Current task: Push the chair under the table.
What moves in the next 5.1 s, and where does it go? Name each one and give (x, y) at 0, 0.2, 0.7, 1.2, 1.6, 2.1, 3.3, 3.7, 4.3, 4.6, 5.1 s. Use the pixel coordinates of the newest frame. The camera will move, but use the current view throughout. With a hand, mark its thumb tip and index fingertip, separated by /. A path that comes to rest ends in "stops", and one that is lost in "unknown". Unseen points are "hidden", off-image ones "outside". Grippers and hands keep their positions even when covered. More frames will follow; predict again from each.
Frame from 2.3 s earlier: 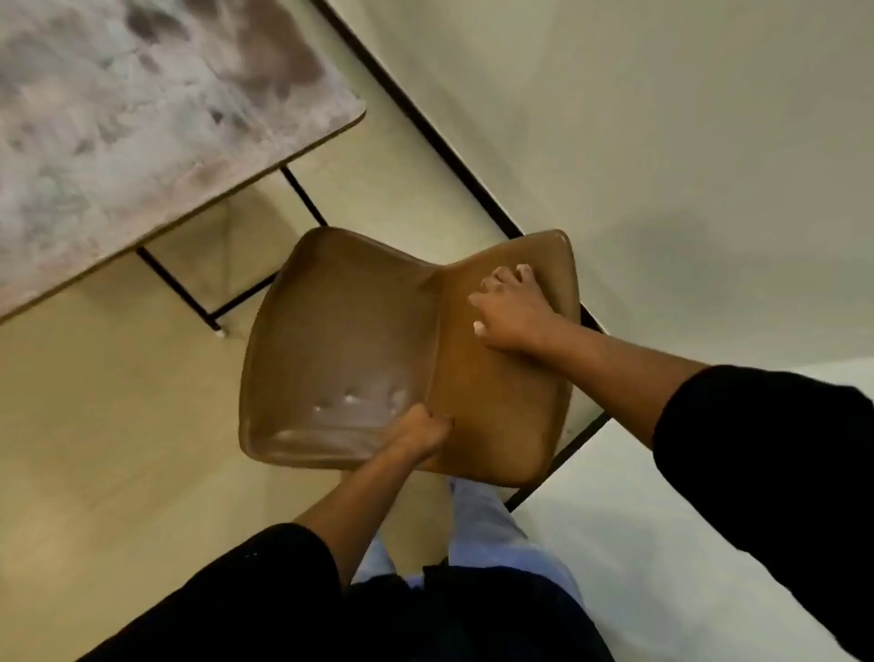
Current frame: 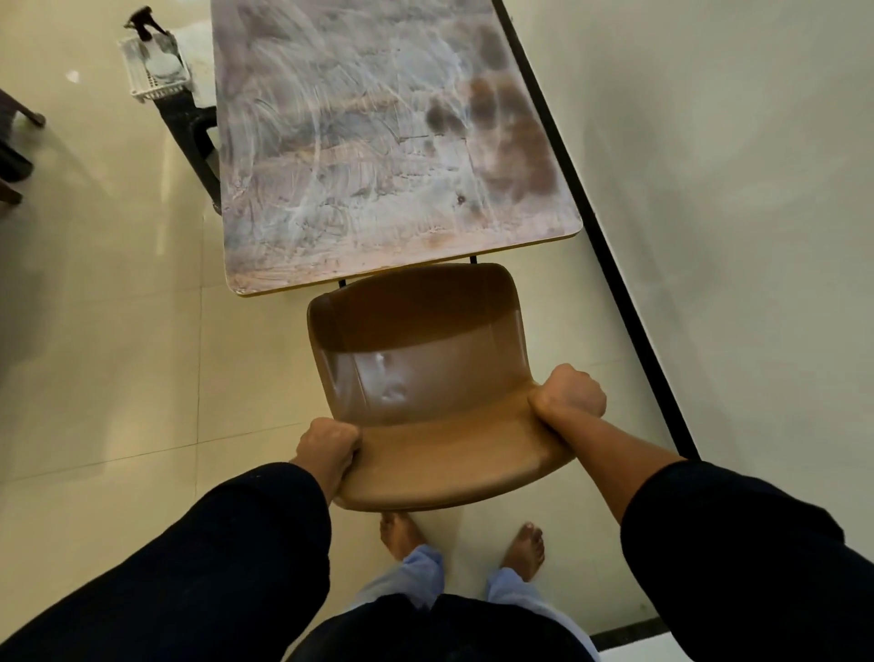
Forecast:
brown chair: (430, 389) (429, 387) (428, 378) (425, 364) (424, 361) (423, 362) (346, 394) (346, 394) hidden hidden hidden
left hand: (348, 444)/(351, 444) (342, 438)/(345, 438) (407, 422)/(388, 436) (414, 473)/(435, 427) (410, 473)/(442, 428) (421, 483)/(437, 435) (761, 317)/(762, 308) (760, 156)/(756, 157) outside outside outside
right hand: (540, 387)/(549, 398) (537, 382)/(543, 393) (486, 414)/(504, 418) (529, 461)/(505, 446) (527, 454)/(506, 448) (515, 460)/(500, 452) (819, 311)/(803, 307) (809, 153)/(794, 157) outside outside outside

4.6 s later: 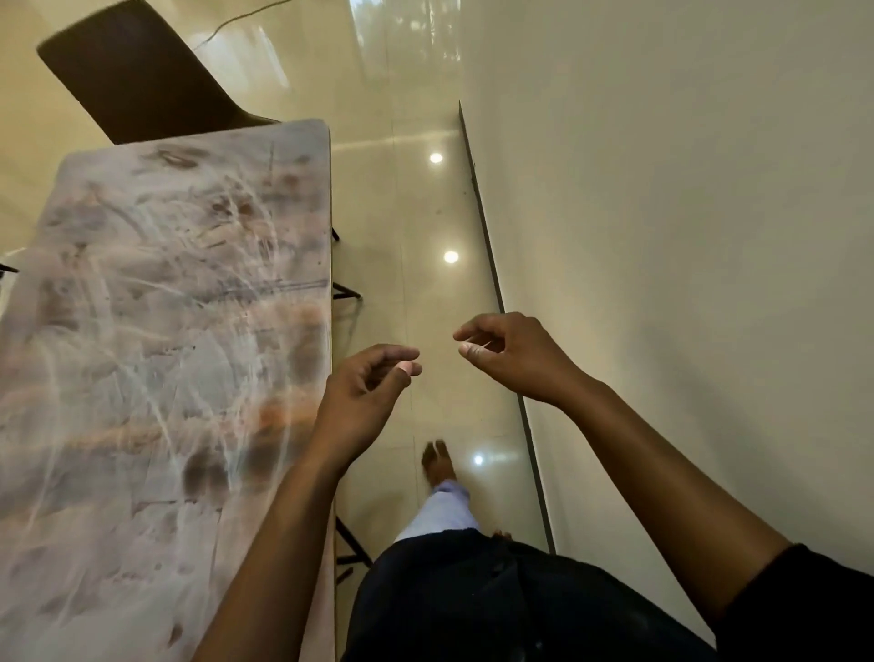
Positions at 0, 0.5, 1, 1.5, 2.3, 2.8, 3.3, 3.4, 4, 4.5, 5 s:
left hand: (404, 364)/(418, 353) (361, 170)/(370, 166) (344, 54)/(352, 54) (312, 7)/outside outside outside (131, 14)/(133, 19) (132, 21)/(136, 34) (152, 60)/(176, 73) (187, 69)/(203, 76) (193, 60)/(209, 66)
right hand: (462, 347)/(457, 340) (420, 157)/(415, 157) (375, 44)/(373, 48) outside outside outside (93, 4)/(95, 13) (95, 21)/(98, 32) (95, 83)/(97, 97) (93, 86)/(86, 98) (95, 81)/(87, 84)

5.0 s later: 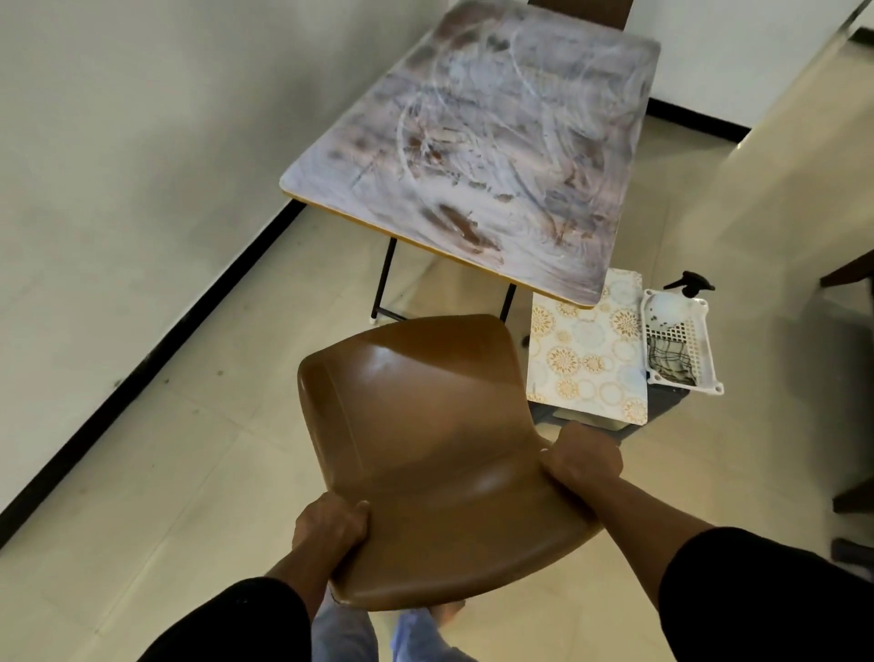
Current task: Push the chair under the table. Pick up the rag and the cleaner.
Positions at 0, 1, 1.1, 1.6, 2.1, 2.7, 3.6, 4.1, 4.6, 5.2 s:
brown chair: (437, 457) (396, 377) (396, 376) (395, 377) (393, 368) (400, 368) (397, 367) (376, 363) stops
left hand: (361, 498)/(339, 507) (288, 322)/(277, 325) (285, 321)/(274, 323) (279, 326)/(267, 329) (303, 372)/(298, 377) (259, 382)/(314, 363) (243, 400)/(302, 367) (413, 397)/(436, 395) (689, 496)/(697, 491) outside
right hand: (548, 450)/(564, 451) (439, 387)/(446, 395) (436, 388)/(440, 397) (427, 394)/(429, 399) (308, 387)/(352, 400) (352, 423)/(352, 392) (315, 426)/(333, 388) (469, 433)/(467, 422) (770, 553)/(758, 540) outside

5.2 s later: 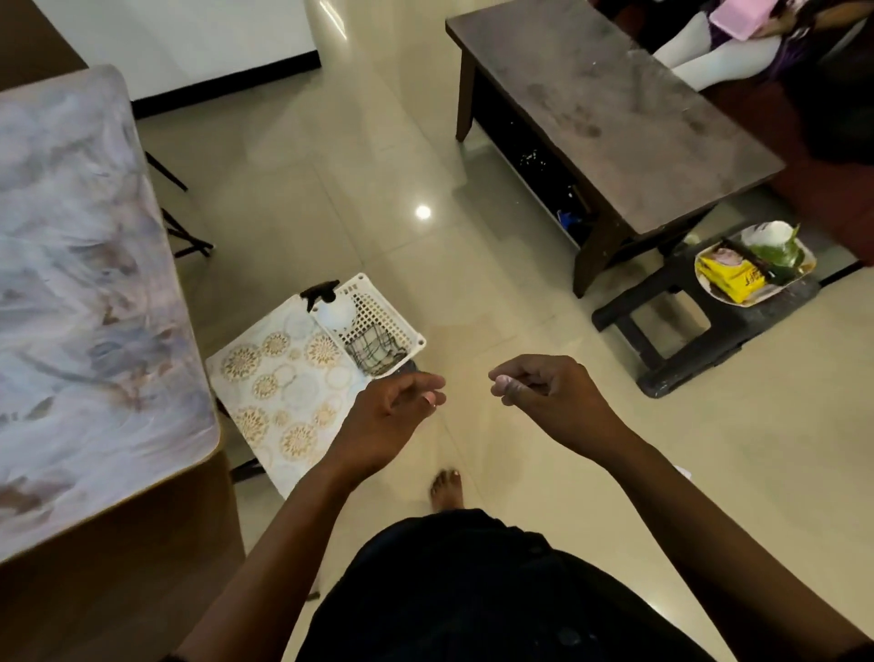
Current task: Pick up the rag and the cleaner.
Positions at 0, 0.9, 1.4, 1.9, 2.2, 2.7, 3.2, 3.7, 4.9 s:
left hand: (425, 396)/(440, 385) (446, 151)/(451, 141) (346, 96)/(348, 85) (263, 69)/(262, 60) (236, 71)/(230, 62) (240, 153)/(229, 148) (255, 195)/(240, 193) (323, 254)/(314, 261) (371, 330)/(369, 333)
right hand: (501, 380)/(493, 381) (491, 119)/(487, 124) (377, 51)/(372, 57) (273, 28)/(270, 37) (228, 31)/(227, 40) (183, 108)/(186, 115) (212, 196)/(217, 204) (287, 260)/(285, 289) (299, 334)/(305, 341)

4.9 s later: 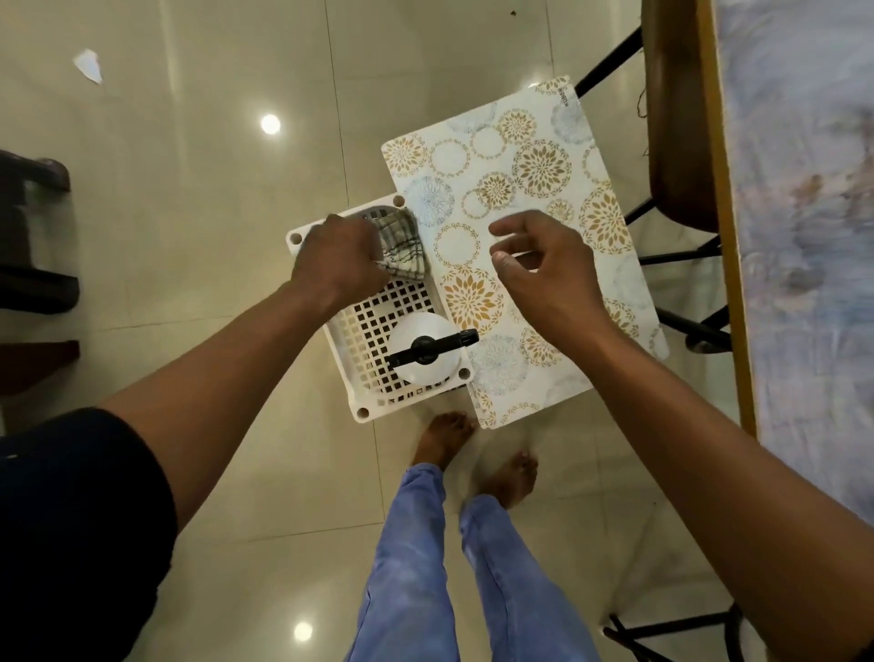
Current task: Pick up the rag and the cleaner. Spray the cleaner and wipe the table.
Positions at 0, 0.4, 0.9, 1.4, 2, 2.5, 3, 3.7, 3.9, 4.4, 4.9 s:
plaid rag: (389, 243) (413, 162) (526, 174) (553, 284) (537, 319) (646, 355) outside outside outside outside outside
white spray bottle with black nozzle: (425, 348) (425, 348) (425, 348) (425, 348) (437, 362) (469, 391) (711, 589) outside outside outside outside
left hand: (374, 275)/(377, 267) (400, 153)/(395, 153) (397, 229)/(424, 213) (394, 389)/(440, 342) (467, 350)/(473, 310) (542, 360)/(550, 345) outside outside outside outside outside
right hand: (502, 252)/(493, 230) (394, 240)/(443, 131) (524, 193)/(506, 187) (545, 270)/(546, 276) (538, 322)/(532, 311) (631, 365)/(641, 344) outside outside outside outside outside

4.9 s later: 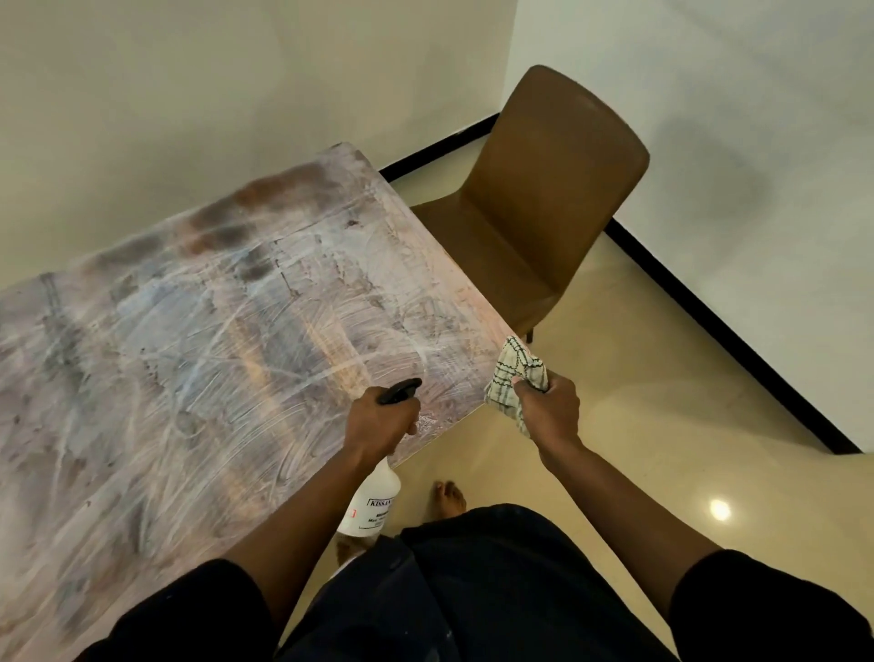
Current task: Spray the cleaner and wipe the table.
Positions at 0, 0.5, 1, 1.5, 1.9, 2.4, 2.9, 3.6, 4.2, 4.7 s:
plaid rag: (515, 379) (526, 378) (495, 377) (461, 381) (427, 388) (369, 402) (358, 430) (327, 456) (350, 447) (463, 353)
white spray bottle with black nozzle: (373, 485) (379, 469) (335, 515) (295, 563) (258, 619) outside outside outside (244, 578) (328, 498)
left hand: (410, 409)/(416, 421) (419, 391)/(423, 380) (379, 431)/(368, 432) (341, 475)/(343, 483) (303, 521)/(303, 543) (249, 559)/(250, 581) (224, 569)/(238, 549) (214, 558)/(232, 533) (289, 481)/(294, 491) (363, 416)/(368, 425)
right hand: (518, 381)/(516, 375) (527, 378)/(528, 371) (501, 378)/(497, 378) (465, 381)/(467, 375) (431, 390)/(427, 384) (372, 407)/(368, 402) (350, 462)/(346, 413) (309, 497)/(312, 439) (356, 491)/(331, 452) (468, 385)/(463, 355)

